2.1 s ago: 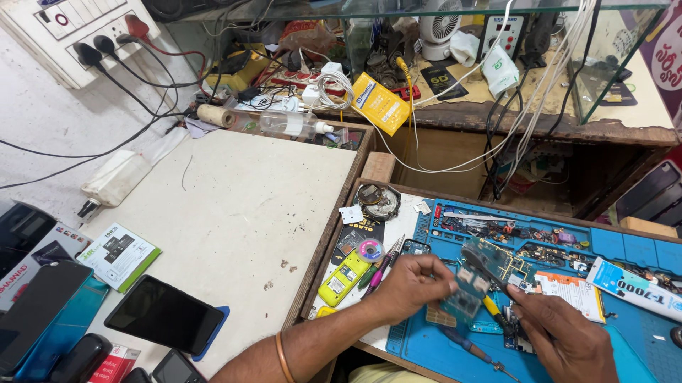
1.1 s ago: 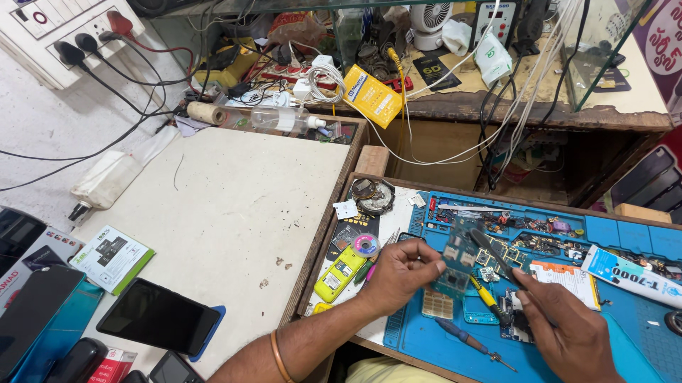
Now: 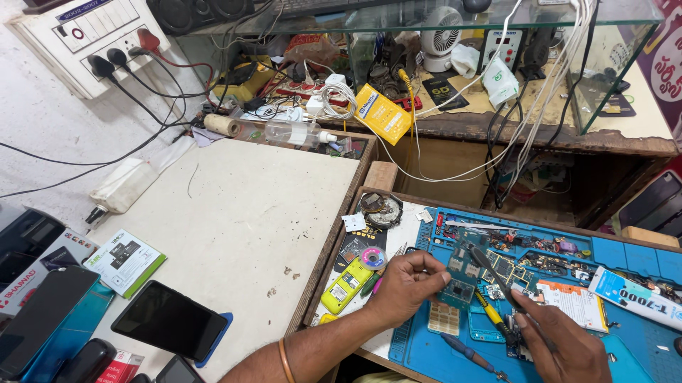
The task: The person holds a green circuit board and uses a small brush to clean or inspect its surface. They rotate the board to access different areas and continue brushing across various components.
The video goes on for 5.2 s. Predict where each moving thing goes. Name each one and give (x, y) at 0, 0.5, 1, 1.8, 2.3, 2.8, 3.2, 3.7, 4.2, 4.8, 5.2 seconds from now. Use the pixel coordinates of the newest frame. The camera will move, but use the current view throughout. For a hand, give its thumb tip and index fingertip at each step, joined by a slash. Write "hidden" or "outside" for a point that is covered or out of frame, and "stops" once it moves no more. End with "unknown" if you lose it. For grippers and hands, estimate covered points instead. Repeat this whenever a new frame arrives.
green circuit board: (465, 269) (458, 260) (459, 261) (463, 269) (471, 281) (473, 282) (471, 277) (482, 290) (468, 276) stops
small dark brush: (506, 288) (481, 301) (493, 294) (476, 310) (506, 288) (508, 289) (512, 289) (508, 291) (533, 278) (528, 281) (524, 284)
left hand: (446, 276)/(445, 277) (439, 267)/(441, 268) (439, 266)/(441, 269) (440, 269)/(443, 273) (449, 280)/(450, 282) (450, 282)/(451, 283) (449, 282)/(450, 283) (457, 297)/(458, 295) (449, 280)/(451, 281) stops
right hand: (518, 321)/(519, 290) (501, 340)/(492, 302) (507, 326)/(502, 293) (500, 347)/(485, 312) (522, 324)/(517, 295) (521, 322)/(518, 293) (524, 321)/(525, 292) (521, 323)/(517, 291) (543, 322)/(530, 299) (539, 320)/(537, 293) (536, 320)/(536, 292)

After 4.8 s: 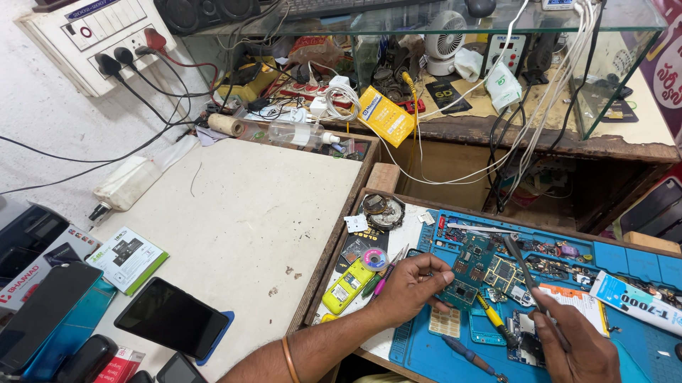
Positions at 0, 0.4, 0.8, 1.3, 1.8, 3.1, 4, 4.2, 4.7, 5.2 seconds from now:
green circuit board: (470, 271) (470, 273) (470, 274) (471, 274) (475, 280) (471, 278) (469, 276) (467, 270) (494, 301) (493, 303)
small dark brush: (530, 282) (525, 285) (522, 287) (520, 287) (514, 292) (508, 289) (506, 292) (527, 288) (481, 262) (481, 261)
left hand: (449, 276)/(451, 277) (448, 276)/(451, 277) (450, 277)/(452, 278) (450, 277)/(452, 280) (452, 282)/(454, 283) (450, 280)/(452, 280) (450, 278)/(453, 278) (447, 272)/(451, 272) (468, 309)/(473, 307) (470, 312)/(477, 313)
right hand: (540, 321)/(539, 294) (537, 321)/(537, 293) (532, 320)/(534, 291) (532, 321)/(534, 292) (524, 323)/(526, 294) (519, 325)/(517, 292) (517, 327)/(515, 292) (538, 326)/(533, 297) (510, 329)/(504, 323) (510, 327)/(505, 323)

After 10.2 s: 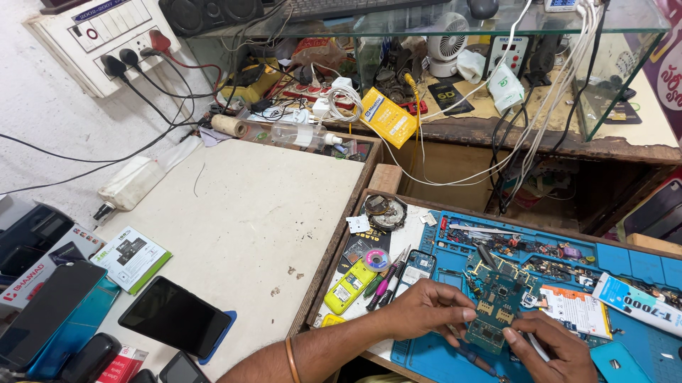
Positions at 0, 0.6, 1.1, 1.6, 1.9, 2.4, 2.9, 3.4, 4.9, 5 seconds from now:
green circuit board: (496, 306) (467, 263) (481, 287) (475, 275) (453, 252) (479, 284) (463, 261) (469, 270) (494, 306) (493, 306)
small dark brush: (490, 264) (519, 285) (504, 297) (488, 305) (479, 305) (501, 298) (486, 304) (508, 293) (475, 267) (472, 272)
left hand: (467, 313)/(475, 316) (449, 276)/(452, 278) (459, 296)/(461, 297) (455, 288)/(458, 289) (439, 261)/(444, 264) (459, 291)/(463, 293) (444, 271)/(450, 274) (451, 278)/(454, 279) (464, 312)/(471, 314) (464, 311)/(471, 312)
right hand: (507, 332)/(509, 331) (531, 328)/(518, 305) (517, 327)/(517, 303) (504, 339)/(498, 308) (499, 343)/(490, 311) (515, 332)/(513, 303) (504, 344)/(495, 306) (518, 326)/(520, 298) (507, 333)/(505, 327) (504, 337)/(502, 331)

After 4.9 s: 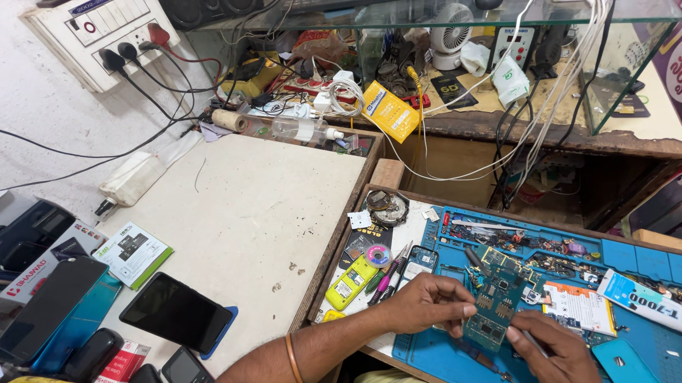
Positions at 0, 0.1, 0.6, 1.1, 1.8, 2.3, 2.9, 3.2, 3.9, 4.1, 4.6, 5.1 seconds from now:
green circuit board: (496, 303) (495, 303) (493, 299) (492, 299) (492, 300) (491, 294) (493, 297) (494, 295) (477, 274) (475, 273) (485, 283) (476, 271)
small dark brush: (476, 264) (474, 269) (472, 267) (471, 267) (471, 268) (471, 270) (473, 268) (474, 268) (531, 280) (527, 290) (516, 294) (499, 303)
left hand: (466, 309)/(473, 311) (465, 308)/(472, 309) (464, 304)/(469, 307) (465, 303)/(469, 307) (465, 304)/(470, 306) (465, 300)/(469, 301) (467, 307)/(471, 306) (467, 302)/(471, 300) (457, 285)/(461, 286) (456, 284)/(459, 286) (464, 292)/(466, 293) (458, 281)/(461, 283)
right hand: (509, 330)/(507, 324) (505, 334)/(503, 328) (505, 334)/(500, 323) (507, 337)/(499, 323) (506, 335)/(501, 323) (506, 337)/(503, 328) (508, 334)/(507, 330) (506, 334)/(504, 329) (540, 323)/(535, 293) (540, 324)/(540, 291) (530, 331)/(525, 295) (521, 342)/(513, 303)

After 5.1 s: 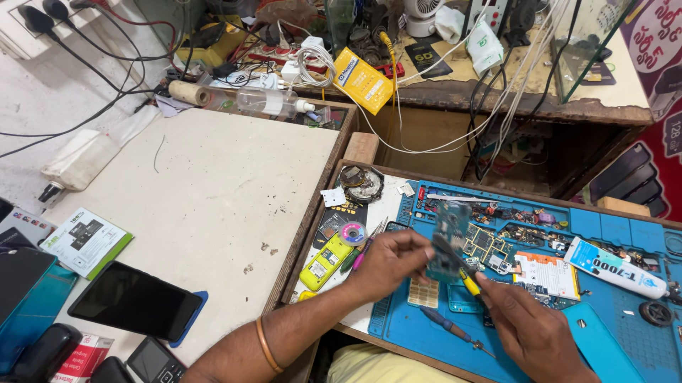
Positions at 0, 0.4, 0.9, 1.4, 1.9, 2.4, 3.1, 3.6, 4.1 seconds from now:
green circuit board: (448, 243) (444, 244) (446, 238) (429, 222) (435, 231) (438, 232) (437, 229) (435, 222) (460, 259)
small dark brush: (470, 272) (476, 265) (480, 259) (473, 263) (494, 252) (495, 251) (497, 251) (496, 246) (483, 258)
left hand: (430, 253)/(434, 255) (428, 254)/(431, 256) (427, 252)/(431, 253) (415, 233)/(419, 234) (418, 240)/(421, 242) (421, 241)/(423, 244) (422, 239)/(426, 240) (419, 236)/(425, 234) (436, 269)/(442, 270)
right hand: (490, 309)/(483, 273) (487, 303)/(485, 266) (495, 295)/(492, 260) (489, 298)/(483, 262) (503, 294)/(490, 268) (503, 292)/(491, 271) (506, 290)/(494, 270) (511, 286)/(507, 255) (496, 292)/(492, 260)

